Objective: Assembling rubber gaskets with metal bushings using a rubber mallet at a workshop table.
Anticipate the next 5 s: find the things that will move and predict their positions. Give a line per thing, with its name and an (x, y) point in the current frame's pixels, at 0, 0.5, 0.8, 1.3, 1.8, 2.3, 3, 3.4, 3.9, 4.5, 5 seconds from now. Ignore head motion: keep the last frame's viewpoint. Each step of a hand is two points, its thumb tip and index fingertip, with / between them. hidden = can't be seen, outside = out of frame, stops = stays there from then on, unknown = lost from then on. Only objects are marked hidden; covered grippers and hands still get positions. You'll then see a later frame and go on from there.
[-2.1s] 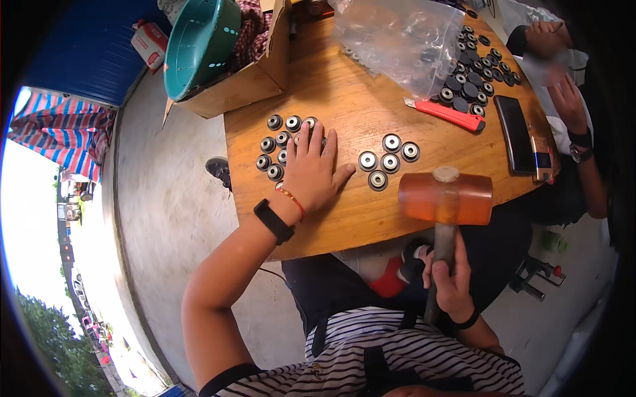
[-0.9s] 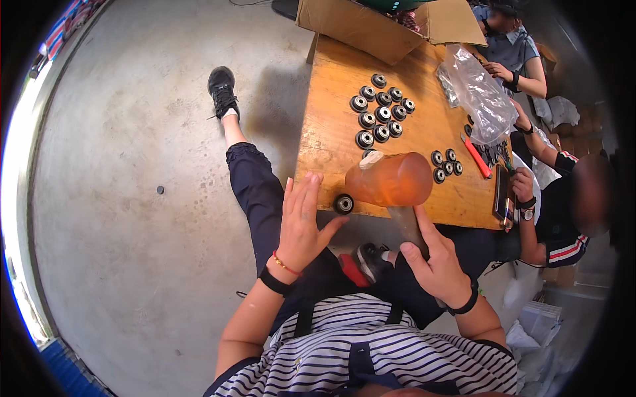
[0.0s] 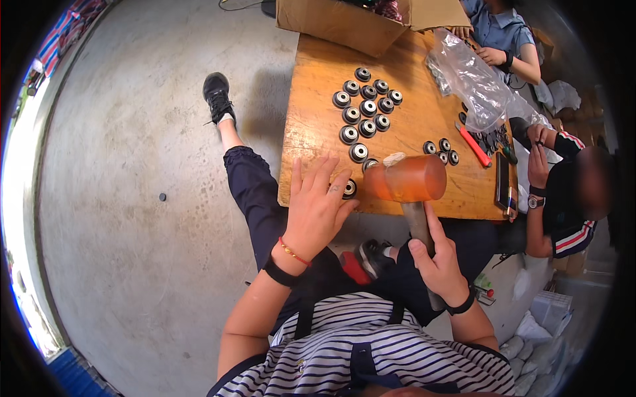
orange rubber mallet: (408, 189) (387, 178) (427, 167) (449, 186) (436, 188) (450, 211) (403, 186) (375, 179) (446, 196) (362, 188) (441, 196)
black gasket with metal bushing: (371, 166) (372, 165) (373, 165) (354, 183) (354, 183) hidden hidden hidden hidden hidden hidden
black gasket with metal bushing: (359, 152) (359, 152) (359, 152) (359, 152) (359, 152) (359, 152) (359, 152) (341, 194) (391, 172) (391, 172) (398, 175)
left hand: (351, 203)/(347, 170) (345, 198)/(335, 160) (368, 186)/(374, 164) (343, 206)/(333, 159) (354, 192)/(342, 154) (418, 183)/(424, 158) (338, 214)/(310, 166) (337, 209)/(316, 169) (372, 167)/(367, 134) (327, 220)/(290, 178) (385, 185)/(383, 150)
right hand: (414, 243)/(427, 200) (399, 230)/(410, 185) (425, 219)/(437, 187) (418, 240)/(435, 191) (434, 240)/(442, 207) (444, 256)/(453, 226) (410, 248)/(421, 200) (388, 240)/(394, 195) (438, 247)/(449, 214) (385, 238)/(399, 190) (435, 245)/(446, 212)

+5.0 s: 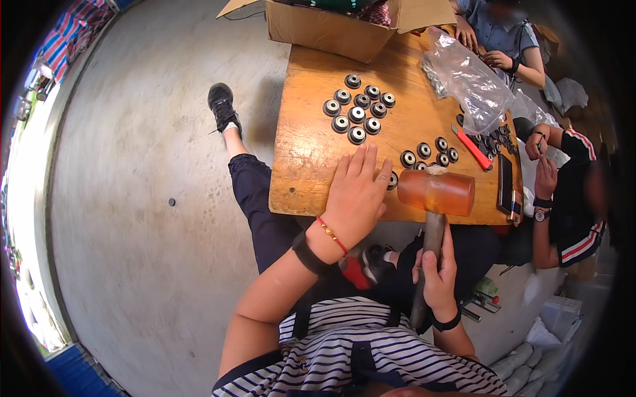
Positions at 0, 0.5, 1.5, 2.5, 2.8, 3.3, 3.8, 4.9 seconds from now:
orange rubber mallet: (436, 201) (415, 212) (357, 188) (427, 198) (432, 219) (418, 224) (417, 224) (411, 193)
black gasket with metal bushing: (391, 180) (408, 176) hidden hidden hidden hidden hidden hidden
black gasket with metal bushing: (357, 134) (342, 151) (305, 193) (366, 182) (382, 174) hidden hidden hidden
black gasket with metal bushing: (341, 123) (341, 123) (341, 123) (341, 123) (341, 123) (341, 123) (324, 130) hidden
left hand: (379, 190)/(376, 155) (385, 164)/(372, 124) (307, 206)/(296, 176) (381, 212)/(361, 168) (383, 211)/(386, 158) (435, 154)/(430, 115) (368, 162)/(368, 127) (372, 228)/(367, 191)
right hand: (428, 251)/(442, 217) (415, 262)/(426, 226) (372, 242)/(380, 196) (421, 255)/(432, 216) (426, 270)/(433, 236) (418, 275)/(422, 240) (415, 275)/(422, 239) (418, 246)/(429, 210)

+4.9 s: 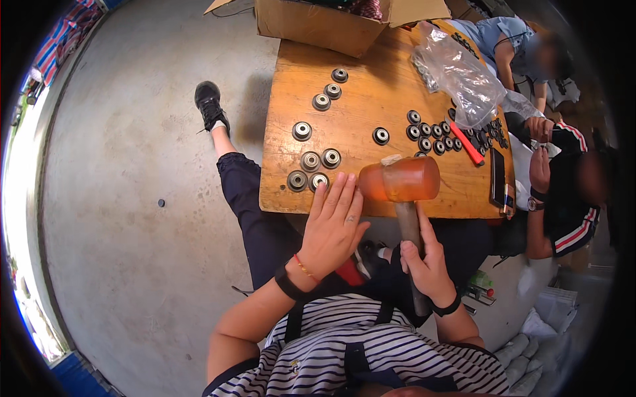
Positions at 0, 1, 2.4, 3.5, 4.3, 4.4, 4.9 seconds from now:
orange rubber mallet: (401, 189) (367, 162) (373, 156) (380, 108) (368, 125) (402, 146) (433, 198)
left hand: (363, 226)/(356, 188) (306, 203)/(279, 167) (324, 207)/(300, 157) (336, 188)/(320, 164) (341, 200)/(320, 159) (349, 206)/(322, 156) (389, 156)/(374, 116)
right hand: (411, 242)/(420, 205) (375, 231)/(384, 175) (386, 217)/(396, 168) (387, 180)/(396, 132) (384, 182)/(392, 145) (407, 205)/(411, 171) (435, 250)/(436, 219)

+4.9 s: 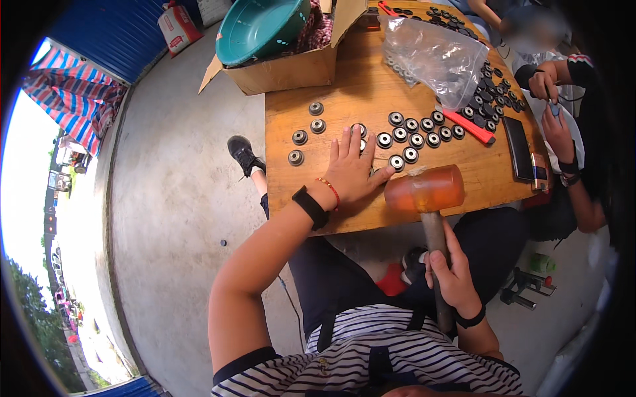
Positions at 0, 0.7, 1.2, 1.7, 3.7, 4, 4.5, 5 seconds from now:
orange rubber mallet: (426, 198) (397, 205) (333, 214) (311, 198) (330, 160) (318, 188) (302, 184) (343, 185)
left hand: (382, 166)/(361, 131) (336, 220)/(323, 178) (318, 237)/(281, 208) (318, 228)/(276, 202) (317, 220)/(296, 195) (310, 228)/(275, 204) (301, 234)/(271, 217) (302, 229)/(266, 207)
right hand: (434, 252)/(438, 218) (409, 257)/(414, 221) (346, 269)/(350, 219) (339, 239)/(338, 192) (346, 222)/(347, 174) (342, 235)/(338, 191) (329, 230)/(329, 187) (360, 243)/(370, 203)

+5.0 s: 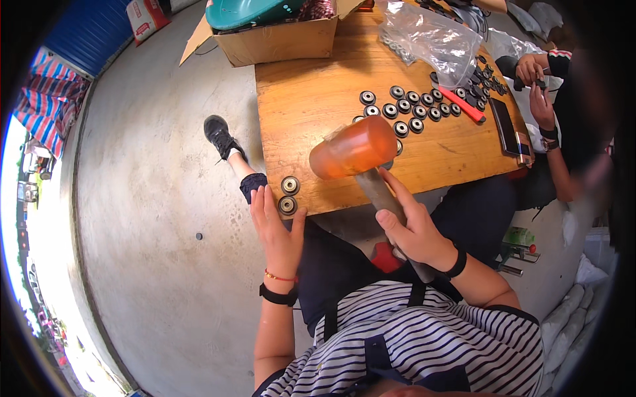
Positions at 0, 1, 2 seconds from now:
orange rubber mallet: (357, 156) (494, 131) (516, 148)
left hand: (304, 209)/(264, 186) (372, 182)/(335, 129) (399, 122)/(376, 77)
right hand: (381, 215)/(383, 175) (506, 174)/(483, 156) (530, 184)/(500, 170)

